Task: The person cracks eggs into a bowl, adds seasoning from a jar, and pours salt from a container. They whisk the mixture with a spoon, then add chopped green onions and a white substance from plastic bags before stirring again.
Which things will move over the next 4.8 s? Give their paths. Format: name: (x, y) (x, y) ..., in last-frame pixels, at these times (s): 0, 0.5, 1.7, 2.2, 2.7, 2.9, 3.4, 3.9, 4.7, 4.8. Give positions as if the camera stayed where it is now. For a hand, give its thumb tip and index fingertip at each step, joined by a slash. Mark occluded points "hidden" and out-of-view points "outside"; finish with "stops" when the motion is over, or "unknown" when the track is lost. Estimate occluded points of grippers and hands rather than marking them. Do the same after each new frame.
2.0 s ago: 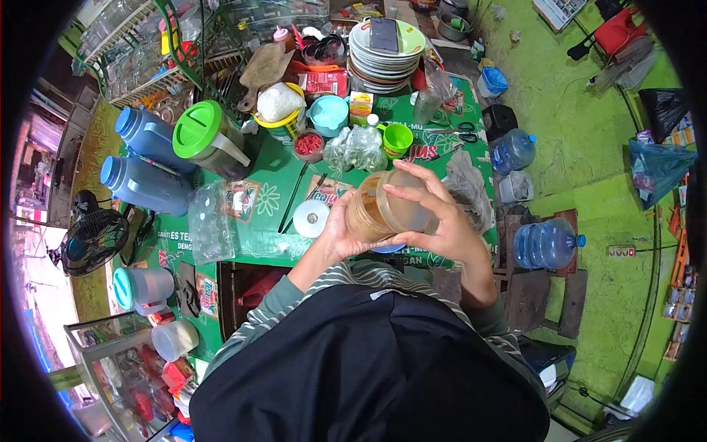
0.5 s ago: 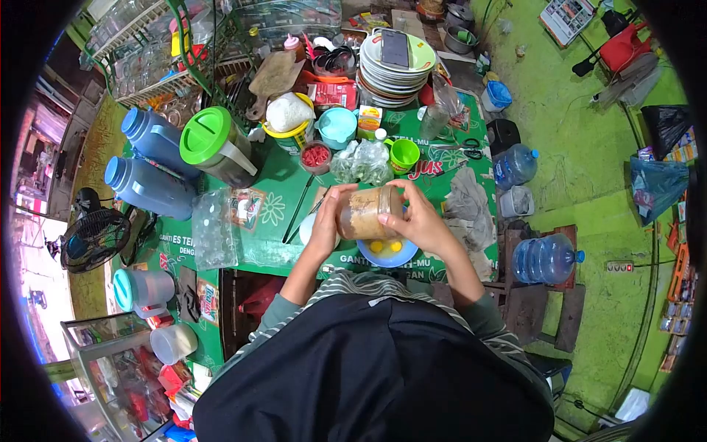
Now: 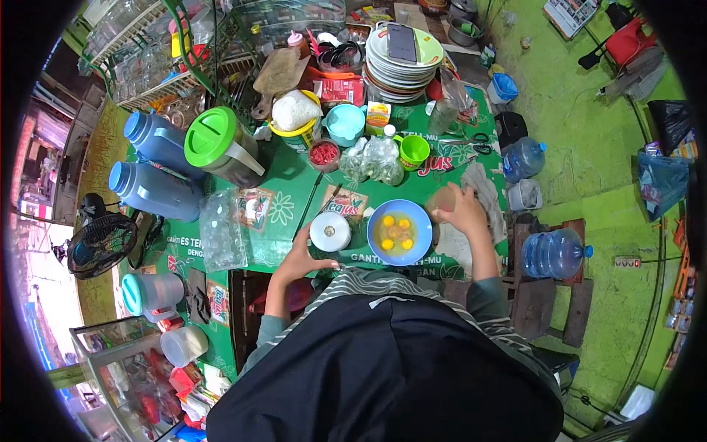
clear jar of salt: (330, 233) (347, 238) (346, 242) (359, 215) (368, 217) (371, 219) (372, 209) (381, 212) (377, 210) (375, 211)
translucent salt jar lid: (329, 231) (350, 234) hidden (377, 205) (390, 210) (396, 222) (386, 197) (379, 178) stops
white plastic spoon: hidden hidden hidden hidden hidden hidden (390, 212) (410, 205) (419, 209) (418, 209)
left hand: (335, 260)/(317, 220) (353, 257)/(336, 206) (342, 205)/(370, 205) (337, 194)/(365, 191) (337, 193)/(368, 191) (347, 191)/(380, 191) (342, 185)/(376, 182) (351, 183)/(372, 179) (343, 184)/(369, 182) (342, 185)/(371, 184)
right hand: (436, 214)/(452, 181) (345, 263)/(348, 207) (342, 256)/(334, 231) (371, 231)/(378, 176) (391, 240)/(363, 191) (404, 249)/(365, 207) (428, 187)/(423, 176) (413, 211)/(421, 207) (441, 207)/(438, 216) (440, 211)/(436, 217)

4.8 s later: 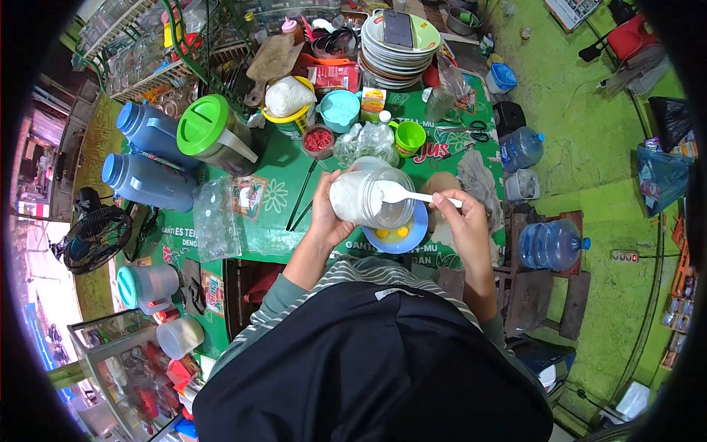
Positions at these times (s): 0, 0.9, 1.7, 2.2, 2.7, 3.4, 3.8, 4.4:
clear jar of salt: (369, 197) (352, 208) (389, 226) (385, 219) (386, 211) (467, 215) (454, 219) (452, 211)
translucent salt jar lid: (370, 164) hidden (412, 222) (404, 206) (410, 213) (496, 215) (463, 213) (463, 210)
white plastic spoon: (413, 196) (373, 213) hidden hidden hidden hidden hidden hidden
thin metal tongs: (303, 197) (303, 197) (303, 197) (303, 197) (303, 197) (303, 197) (310, 191) (330, 171)
left hand: (335, 170)/(365, 170) (327, 187)/(355, 185) (363, 192)/(396, 204) (368, 192)/(398, 205) (362, 175)/(385, 189) (363, 186)/(375, 185) (307, 218)/(293, 194) (311, 187)/(314, 173)
right hand: (435, 198)/(431, 203) (378, 221)/(380, 204) (394, 266)/(392, 201) (386, 250)/(368, 212) (405, 254)/(396, 189) (479, 223)/(502, 192) (453, 225)/(471, 198) (451, 175)/(464, 140)

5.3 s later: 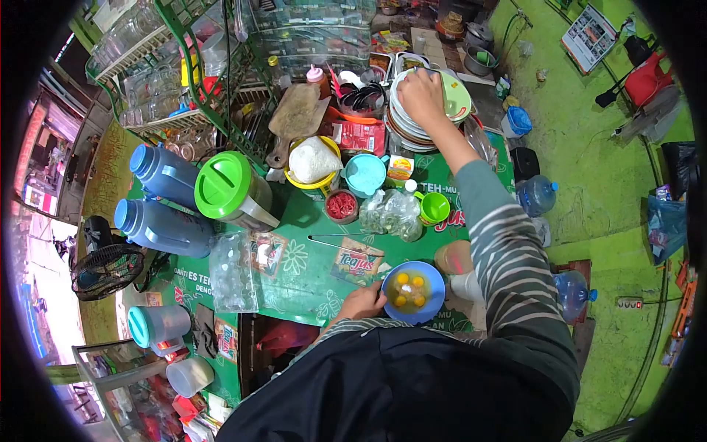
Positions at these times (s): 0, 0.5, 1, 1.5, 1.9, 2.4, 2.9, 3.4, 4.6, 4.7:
blue bowl of eggs: (412, 292) (388, 287) (379, 281) stops
metal fork: hidden hidden (393, 65) (413, 199) (418, 310) (396, 285) (389, 285) (390, 288) (386, 289) (391, 277)
left hand: (384, 294)/(380, 282) (360, 293)/(355, 283) (349, 288)/(347, 279) (324, 292)/(322, 280) (316, 291)/(312, 289) (311, 282)/(308, 285) (312, 282)/(310, 285) (313, 283)/(310, 286) (360, 304)/(347, 276) (360, 304)/(347, 276)
right hand: (404, 90)/(406, 92) (384, 88)/(385, 85) (397, 64)/(401, 62) (472, 135)/(470, 132) (420, 298)/(415, 296) (421, 295)/(417, 286) (404, 290)/(403, 286) (409, 289)/(402, 286) (397, 290)/(396, 285) (402, 282)/(403, 278)

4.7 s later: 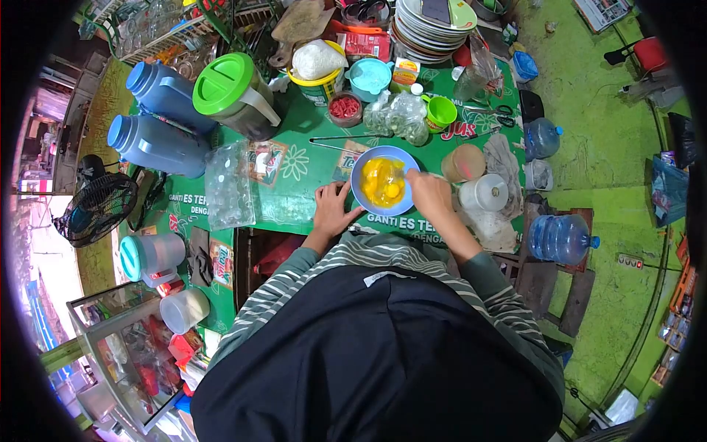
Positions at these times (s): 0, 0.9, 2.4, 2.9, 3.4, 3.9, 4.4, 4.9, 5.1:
metal fork: (398, 177) (396, 185) (391, 186) (392, 193) (395, 195) (395, 195) (397, 186) (395, 185) (399, 172)

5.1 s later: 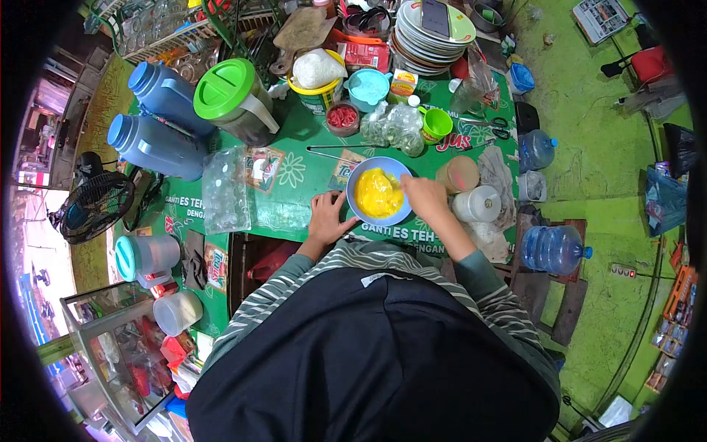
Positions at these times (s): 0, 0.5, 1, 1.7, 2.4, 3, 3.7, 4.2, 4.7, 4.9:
metal fork: (394, 182) (392, 180) (399, 190) (387, 181) (390, 202) (392, 186) (401, 194) (393, 177) stops
left hand: (358, 219)/(346, 190) (357, 218)/(347, 189) (356, 218)/(346, 191) (356, 218)/(347, 192) (356, 217)/(347, 192) (357, 217)/(347, 191) (356, 218)/(348, 190) (327, 194)/(324, 179) (368, 130)/(364, 108) (393, 150)/(394, 126)
right hand: (403, 190)/(403, 191) (405, 176)/(406, 176) (409, 177)/(410, 176) (399, 178)/(402, 177) (401, 194)/(401, 193) (404, 194)/(402, 192) (417, 184)/(414, 174) (405, 140)/(416, 132) (395, 131)/(406, 118) (406, 150)/(413, 132)

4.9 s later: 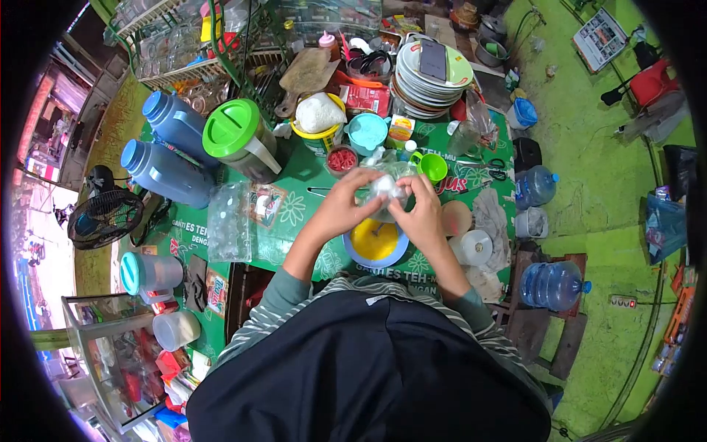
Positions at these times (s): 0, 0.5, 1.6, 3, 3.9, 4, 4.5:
knotted clear plastic bag: (388, 188) (398, 209) (329, 298) (475, 309) (386, 310) (387, 316) (374, 301)
left hand: (381, 200)/(383, 177) (394, 229)/(385, 201) (317, 289)/(316, 276) (421, 322)/(428, 296) (373, 283)/(381, 289) (380, 301)/(378, 297) (344, 277)/(354, 278)
right hand: (394, 200)/(401, 183) (407, 224)/(419, 204) (339, 296)/(333, 278) (515, 299)/(510, 287) (415, 318)/(413, 314) (416, 310)/(411, 305) (407, 310)/(410, 296)

